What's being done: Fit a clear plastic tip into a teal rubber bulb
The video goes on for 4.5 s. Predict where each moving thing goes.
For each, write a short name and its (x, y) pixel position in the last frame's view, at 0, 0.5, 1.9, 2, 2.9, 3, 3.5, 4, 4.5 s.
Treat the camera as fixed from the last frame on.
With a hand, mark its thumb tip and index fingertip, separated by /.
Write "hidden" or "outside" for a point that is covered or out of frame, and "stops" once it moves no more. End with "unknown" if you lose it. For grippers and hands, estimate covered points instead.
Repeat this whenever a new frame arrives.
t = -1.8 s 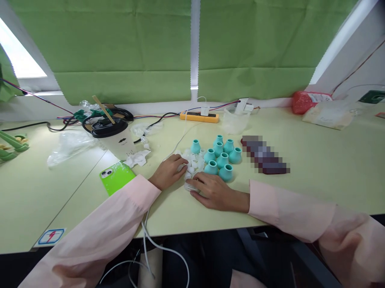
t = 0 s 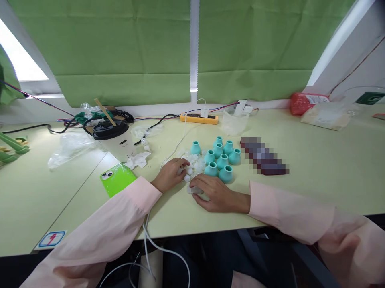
clear plastic connector tube: (194, 190) (195, 189) (196, 180) (196, 180) (198, 178) (198, 178) (199, 177) (199, 177) (195, 178)
left hand: (185, 170)/(190, 166) (183, 164)/(188, 165) (192, 177)/(192, 171) (192, 176)/(191, 170) (191, 177)/(189, 172) (192, 177)/(189, 173) (193, 178)/(193, 172) (197, 188)/(200, 170) (201, 186)/(202, 171)
right hand: (196, 194)/(191, 188) (195, 195)/(190, 186) (197, 185)/(199, 181) (198, 185)/(200, 181) (198, 184)/(199, 177) (198, 184)/(199, 177) (198, 182)/(200, 174) (199, 182)/(201, 176) (199, 183)/(203, 178)

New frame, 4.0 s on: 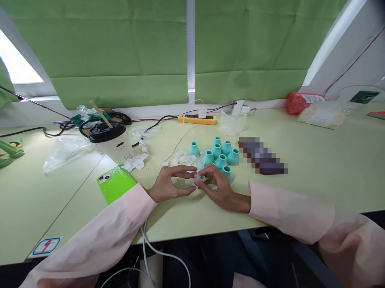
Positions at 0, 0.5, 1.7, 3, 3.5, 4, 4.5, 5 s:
teal rubber bulb: (226, 174) (226, 174) (226, 174) (216, 180) (216, 185) (214, 186) (213, 182) (213, 183)
clear plastic connector tube: (198, 178) (193, 179) (186, 177) (195, 178) (197, 181) (196, 182) (195, 181) (196, 184)
left hand: (196, 189)/(198, 171) (200, 187)/(200, 172) (190, 180)/(191, 171) (196, 182)/(197, 171) (197, 186)/(199, 174) (196, 188)/(199, 176) (196, 187)/(197, 174) (196, 191)/(199, 178)
right hand: (198, 183)/(200, 178) (198, 185)/(202, 180) (223, 167)/(234, 166) (212, 187)/(207, 176) (209, 192)/(206, 179) (209, 192)/(206, 181) (206, 188)/(205, 181) (205, 186)/(204, 184)

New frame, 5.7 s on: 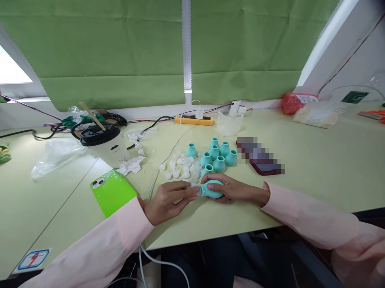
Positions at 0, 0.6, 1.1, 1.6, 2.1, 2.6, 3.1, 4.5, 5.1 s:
teal rubber bulb: (212, 189) (214, 194) (215, 194) (215, 194) (218, 197) (222, 181) (220, 192) (217, 194) (211, 192)
clear plastic connector tube: (196, 190) (197, 194) (198, 196) (199, 200) (207, 201) (200, 182) (200, 189) (199, 194) (192, 187)
white cone-shaped nozzle tip: hidden hidden hidden hidden (186, 182) (185, 182) (188, 187) (188, 192) (180, 182)
left hand: (194, 199)/(202, 192) (189, 201)/(202, 199) (188, 207)/(205, 201) (188, 211)/(198, 191) (185, 190)/(189, 180) (189, 188)/(186, 179) (191, 196)/(188, 185) (189, 200)/(190, 196) (186, 191)/(189, 178)
right hand: (204, 185)/(205, 189) (206, 181)/(207, 194) (205, 177)/(205, 193) (206, 196)/(205, 195) (215, 204)/(206, 197) (211, 188)/(207, 179) (209, 197)/(205, 185) (205, 201)/(204, 190) (199, 205)/(199, 183)

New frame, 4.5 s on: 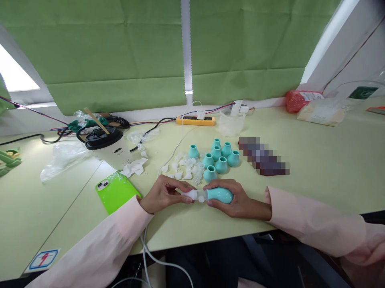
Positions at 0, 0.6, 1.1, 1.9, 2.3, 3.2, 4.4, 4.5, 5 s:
teal rubber bulb: (220, 195) (213, 194) (182, 172) (186, 146) stops
clear plastic connector tube: (202, 196) (194, 189) (172, 162) (185, 138) stops
white cone-shaped nozzle tip: (191, 194) (182, 184) (166, 157) (185, 132) stops
clear plastic connector tube: hidden hidden hidden (189, 186) (189, 186) (197, 190) (203, 182) (203, 182) (199, 182)
left hand: (192, 202)/(193, 198) (189, 193)/(192, 180) (170, 161)/(173, 153) (188, 138)/(186, 130) (177, 140)/(179, 130) (188, 186)/(191, 184) (195, 186)/(192, 181) stops
right hand: (208, 203)/(206, 191) (202, 207)/(201, 185) (200, 211)/(197, 193) (199, 221)/(196, 210) (201, 198)/(194, 184) (198, 196)/(196, 187) (204, 185)/(208, 180) (204, 185)/(207, 181) (201, 188)/(199, 178)

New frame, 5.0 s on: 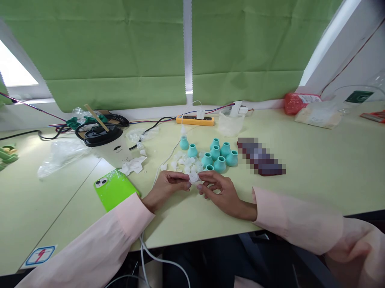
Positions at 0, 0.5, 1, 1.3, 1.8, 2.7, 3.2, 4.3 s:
clear plastic connector tube: (197, 181) (197, 181) (200, 181) (202, 182) (201, 184) (198, 194) (198, 196) (202, 195)
left hand: (192, 185)/(191, 178) (191, 183)/(192, 177) (193, 186)/(199, 175) (194, 194)/(202, 174) (193, 198)/(202, 178) (192, 185)/(199, 193) (197, 199)/(201, 190) (197, 200)/(203, 190)
right hand: (199, 187)/(197, 177) (198, 187)/(200, 177) (199, 187)/(201, 173) (199, 189)/(203, 178) (198, 192)/(202, 181) (198, 202)/(199, 196) (200, 202)/(201, 199) (201, 201)/(201, 197)

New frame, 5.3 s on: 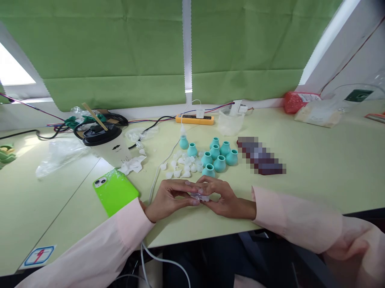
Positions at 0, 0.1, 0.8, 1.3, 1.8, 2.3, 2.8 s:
left hand: (197, 206)/(202, 193) (197, 205)/(201, 192) (198, 204)/(200, 185) (197, 198)/(200, 185) (188, 185)/(194, 172) (184, 175)/(189, 165) (199, 174)/(208, 158)
right hand: (200, 199)/(208, 201) (199, 200)/(207, 201) (199, 200)/(205, 193) (198, 200)/(206, 194) (200, 201)/(202, 192) (195, 209)/(197, 201) (195, 206)/(195, 198)

